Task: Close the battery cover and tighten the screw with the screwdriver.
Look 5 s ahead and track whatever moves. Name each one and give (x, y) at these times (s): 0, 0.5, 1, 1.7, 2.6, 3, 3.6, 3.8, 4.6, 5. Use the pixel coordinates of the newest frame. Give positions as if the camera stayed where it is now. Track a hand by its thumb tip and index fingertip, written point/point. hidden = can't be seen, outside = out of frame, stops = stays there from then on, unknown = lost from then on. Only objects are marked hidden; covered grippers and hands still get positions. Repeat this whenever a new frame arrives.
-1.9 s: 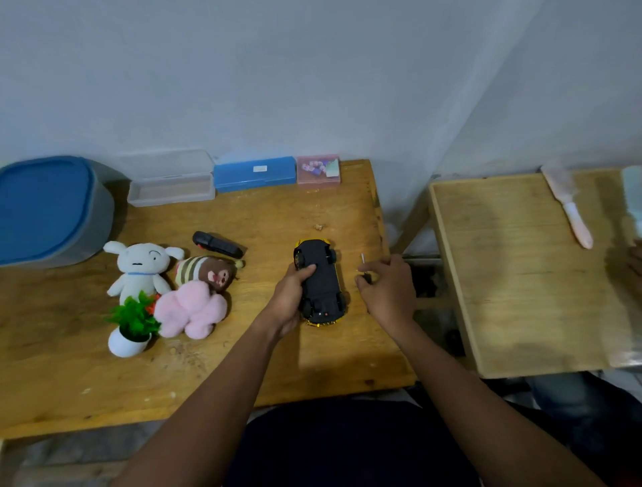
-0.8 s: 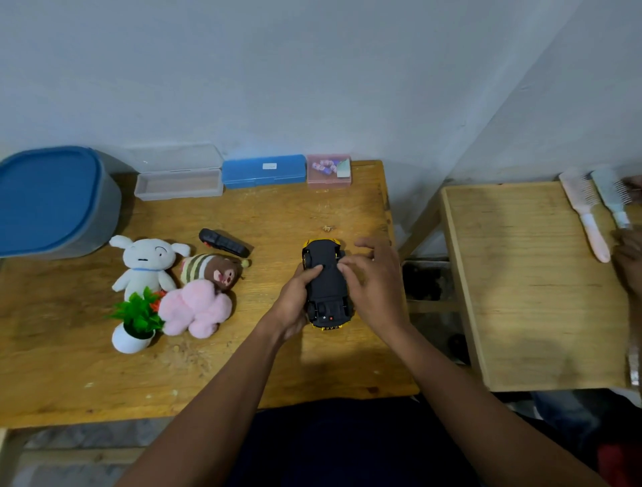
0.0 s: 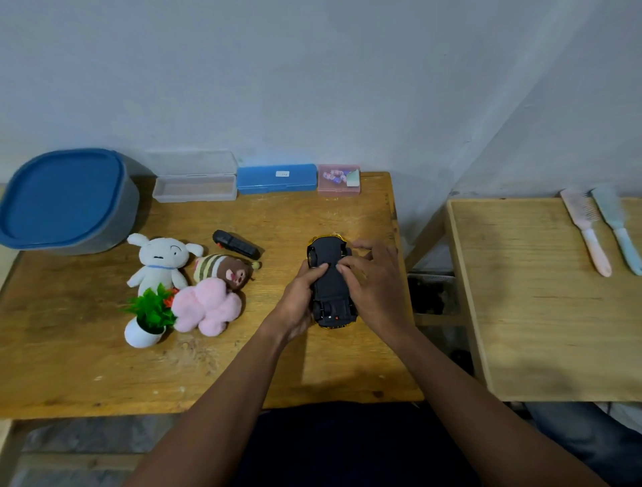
gold toy car with black underside: (331, 281) (331, 284) (332, 285) (331, 289) (315, 284) (270, 264) (242, 263) (239, 261) (238, 255) (233, 250)
small black-handled screwdriver: hidden hidden hidden hidden (364, 274) (306, 241) (259, 245) (255, 247) (255, 243) (253, 241)
tiny metal screw: hidden (336, 266) (337, 267) (335, 271) (316, 264) (271, 244) (222, 248) (219, 248) (219, 244) (218, 240)
left hand: (327, 265)/(331, 257) (326, 268)/(332, 259) (328, 269)/(334, 260) (326, 273)/(331, 261) (310, 267)/(316, 261) (263, 249)/(268, 240) (234, 245)/(239, 231) (230, 244)/(236, 231) (230, 239)/(235, 227) (224, 238)/(227, 223)
right hand: (343, 267)/(344, 264) (345, 269)/(340, 264) (342, 265)/(339, 263) (339, 266)/(338, 265) (361, 277)/(361, 262) (296, 244)/(295, 229) (254, 248)/(249, 241) (250, 248)/(246, 241) (250, 244)/(249, 236) (249, 239)/(250, 237)

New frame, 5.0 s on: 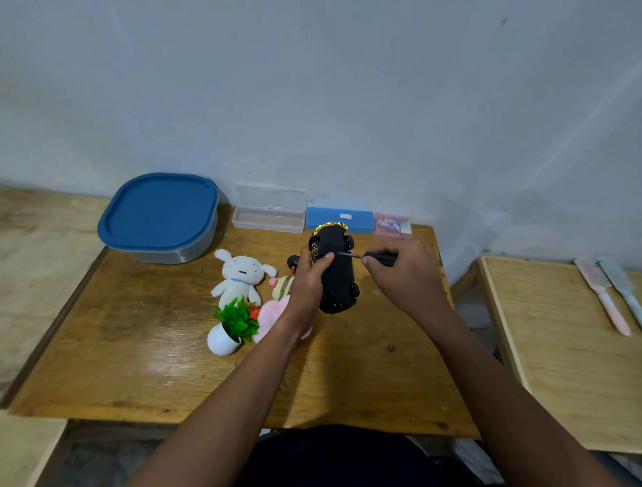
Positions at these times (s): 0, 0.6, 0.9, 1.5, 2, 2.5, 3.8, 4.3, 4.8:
gold toy car with black underside: (334, 267) (331, 266) (332, 267) (335, 266) (337, 267) (333, 268) (375, 269) (396, 264) (403, 260)
small black-handled screwdriver: (370, 257) (366, 253) (366, 255) (368, 253) (369, 252) (369, 254) (389, 268) (395, 292) (404, 286)
left hand: (331, 255)/(330, 244) (328, 253)/(326, 240) (330, 252)/(329, 240) (331, 253)/(331, 241) (333, 253)/(333, 241) (332, 253)/(332, 242) (348, 272)/(365, 270) (381, 280)/(357, 261) (392, 288)/(368, 265)
right hand: (369, 255)/(367, 254) (362, 253)/(364, 251) (361, 245)/(369, 251) (361, 247)/(373, 260) (365, 240)/(383, 264) (363, 249)/(375, 262) (382, 275)/(389, 268) (392, 299)/(395, 296) (404, 296)/(402, 289)

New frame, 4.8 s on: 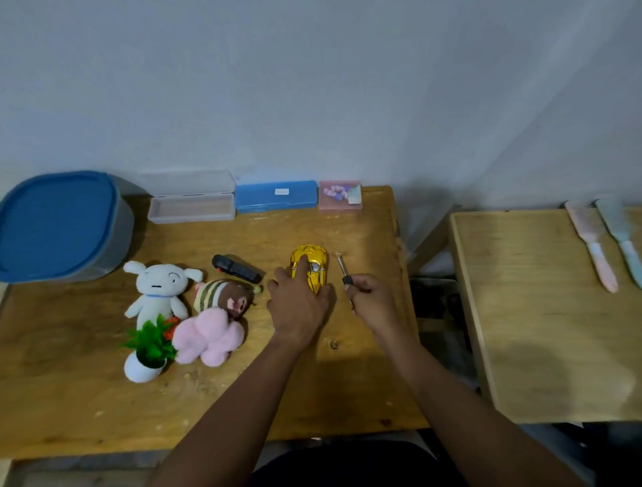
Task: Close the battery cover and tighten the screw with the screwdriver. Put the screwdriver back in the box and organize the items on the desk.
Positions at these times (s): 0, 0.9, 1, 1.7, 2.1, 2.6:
gold toy car with black underside: (310, 275) (210, 252) stops
small black-handled screwdriver: (346, 276) (203, 205) (198, 208) (203, 211) hidden hidden
left hand: (329, 283)/(303, 256) (180, 217)/(151, 171) (181, 219)/(153, 170) (182, 225)/(160, 201) (162, 211)/(160, 199) (170, 206)/(162, 191)
right hand: (346, 287)/(343, 281) (212, 207)/(208, 202) (208, 207)/(203, 205) (212, 206)/(214, 200) (216, 209)/(217, 208) (220, 206)/(218, 202)

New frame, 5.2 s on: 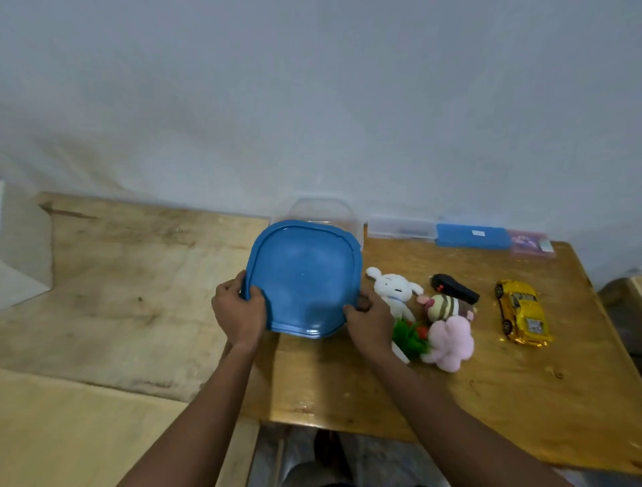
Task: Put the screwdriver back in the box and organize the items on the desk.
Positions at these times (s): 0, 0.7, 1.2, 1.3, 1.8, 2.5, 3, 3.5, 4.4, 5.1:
blue container lid: (304, 278) (300, 354) (295, 346) stops
white dog plush: (394, 296) (394, 296) (394, 296) (394, 296) (393, 291) (396, 249) (301, 219) (305, 228) (301, 221) (301, 221)
black stapler with red detail: (454, 288) (454, 288) (454, 288) (454, 288) (450, 282) (460, 251) (375, 204) (333, 215) stops
small plant in white pot: (407, 341) (407, 341) (407, 341) (407, 341) (407, 341) (407, 341) (407, 341) (407, 341) (407, 341) (402, 328)
brown striped bee plush: (448, 309) (448, 309) (448, 309) (448, 309) (448, 309) (448, 309) (448, 309) (448, 309) (448, 309) (436, 314)
left hand: (253, 289)/(244, 273) (260, 382)/(252, 367) (296, 347)/(285, 321) (323, 334)/(314, 310) (413, 299)/(384, 265) (411, 257)/(378, 219) (310, 224)/(283, 190) (295, 229)/(296, 193) (362, 271)/(353, 248) (414, 348)/(391, 307)
right hand: (346, 307)/(350, 292) (347, 382)/(350, 370) (352, 350)/(358, 334) (370, 335)/(372, 320) (453, 283)/(453, 272) (464, 250)/(465, 240) (378, 204)/(378, 197) (333, 208)/(337, 213) (394, 252)/(393, 243) (440, 353)/(428, 307)

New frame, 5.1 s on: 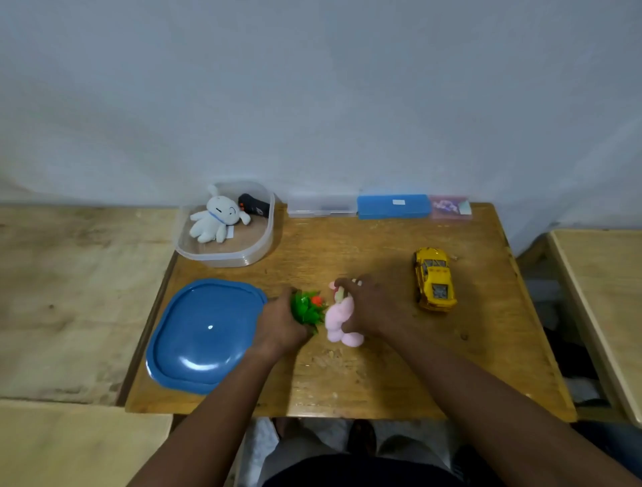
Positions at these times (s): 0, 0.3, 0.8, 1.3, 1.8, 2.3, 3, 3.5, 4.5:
blue container lid: (208, 334) (208, 334) (208, 334) (208, 334) (208, 334) (215, 341) (209, 254) (220, 224) (231, 221)
small plant in white pot: (306, 309) (249, 249) (207, 211) (219, 231) (202, 234) (202, 234) hidden hidden hidden
pink flower plush: (342, 321) (305, 266) (231, 231) (239, 247) (236, 238) (236, 238) hidden hidden hidden
brown striped bee plush: (341, 292) (304, 237) (225, 202) (232, 218) (245, 217) (245, 217) hidden hidden hidden
left hand: (314, 329)/(296, 290) (271, 264)/(238, 237) (209, 229)/(199, 198) (216, 239)/(215, 219) (187, 274)/(174, 258) (177, 325)/(158, 322) (150, 252)/(147, 242) (167, 215)/(171, 213) (186, 206)/(190, 210)
right hand: (341, 330)/(335, 286) (299, 273)/(298, 227) (227, 236)/(224, 188) (237, 244)/(237, 202) (255, 288)/(268, 277) (258, 336)/(258, 330) (256, 247)/(252, 227) (263, 211)/(269, 202) (271, 204)/(270, 210)

